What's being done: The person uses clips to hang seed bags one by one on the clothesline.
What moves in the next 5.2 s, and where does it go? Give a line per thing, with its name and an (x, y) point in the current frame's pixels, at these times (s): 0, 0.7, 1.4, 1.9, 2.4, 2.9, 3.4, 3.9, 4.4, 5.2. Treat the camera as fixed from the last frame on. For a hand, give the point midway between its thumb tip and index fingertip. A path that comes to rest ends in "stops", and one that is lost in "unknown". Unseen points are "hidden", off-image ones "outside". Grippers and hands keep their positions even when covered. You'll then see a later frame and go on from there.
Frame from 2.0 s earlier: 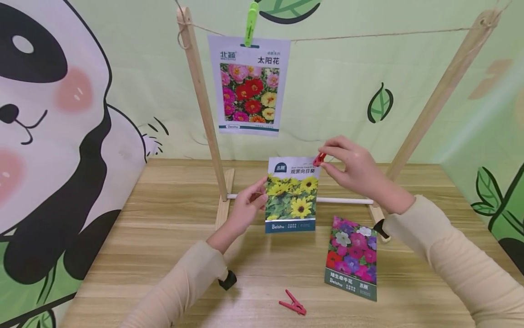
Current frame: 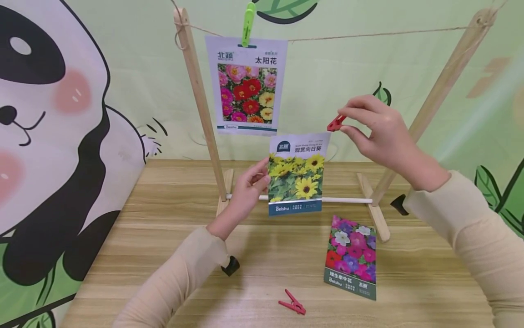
yellow sunflower seed bag: (297, 174) (299, 166) (302, 157) (304, 152) (306, 145) (306, 136) (306, 128) (310, 121) (312, 116) (316, 111)
red clothes clip: (337, 123) (339, 114) (341, 105) (342, 98) (347, 86) (352, 76) (353, 67) (352, 59) (352, 55) (355, 47)
left hand: (266, 166) (267, 159) (269, 152) (271, 147) (272, 141) (271, 134) (271, 128) (274, 122) (276, 118) (278, 113)
right hand: (330, 124) (334, 116) (336, 107) (336, 100) (342, 88) (348, 77) (348, 67) (349, 60) (348, 54) (352, 45)

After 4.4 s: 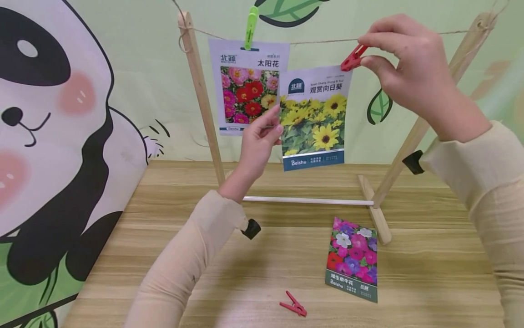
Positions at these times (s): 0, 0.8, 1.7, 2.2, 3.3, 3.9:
yellow sunflower seed bag: (314, 118) (317, 113) (320, 108) (321, 106) (324, 100) (326, 97)
red clothes clip: (354, 57) (357, 50) (357, 42) (359, 37) (356, 28) (351, 30)
left hand: (277, 120) (280, 115) (282, 110) (283, 107) (285, 102) (286, 101)
right hand: (350, 57) (354, 48) (353, 37) (355, 32) (353, 24) (346, 28)

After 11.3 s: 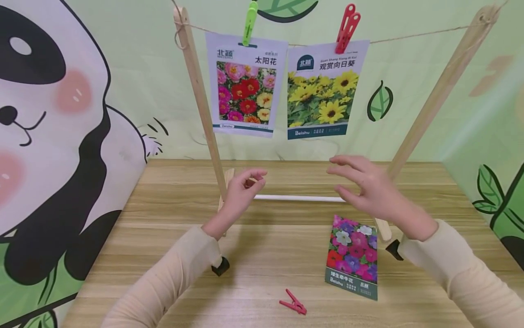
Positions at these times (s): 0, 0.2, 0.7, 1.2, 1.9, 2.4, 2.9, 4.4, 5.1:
left hand: (263, 176) (264, 178) (265, 182) (268, 188) (269, 193) (270, 196) (271, 200) (279, 215) (282, 223)
right hand: (321, 178) (321, 185) (313, 192) (312, 204) (307, 217) (305, 224) (302, 231) (292, 257) (291, 265)

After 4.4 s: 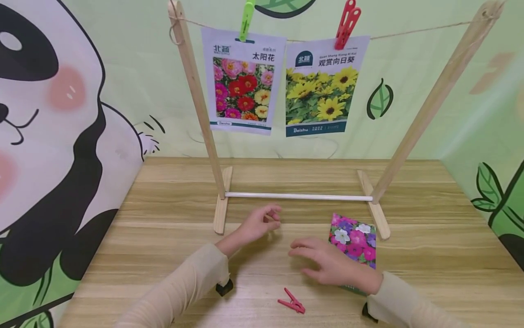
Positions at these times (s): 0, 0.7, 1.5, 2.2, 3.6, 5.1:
left hand: (278, 213) (280, 220) (281, 222) (282, 224) (291, 227) (303, 230)
right hand: (290, 255) (288, 263) (285, 275) (284, 283) unknown

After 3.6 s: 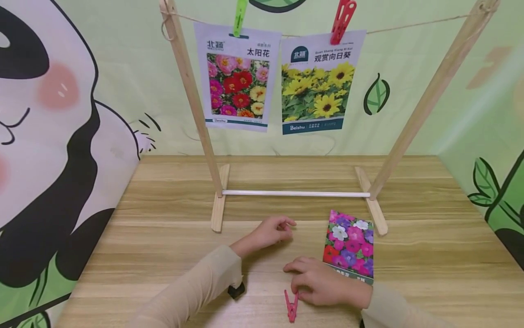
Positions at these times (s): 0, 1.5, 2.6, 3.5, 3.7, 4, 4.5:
left hand: (289, 225) (301, 227) (307, 225) (313, 223) (314, 221) stops

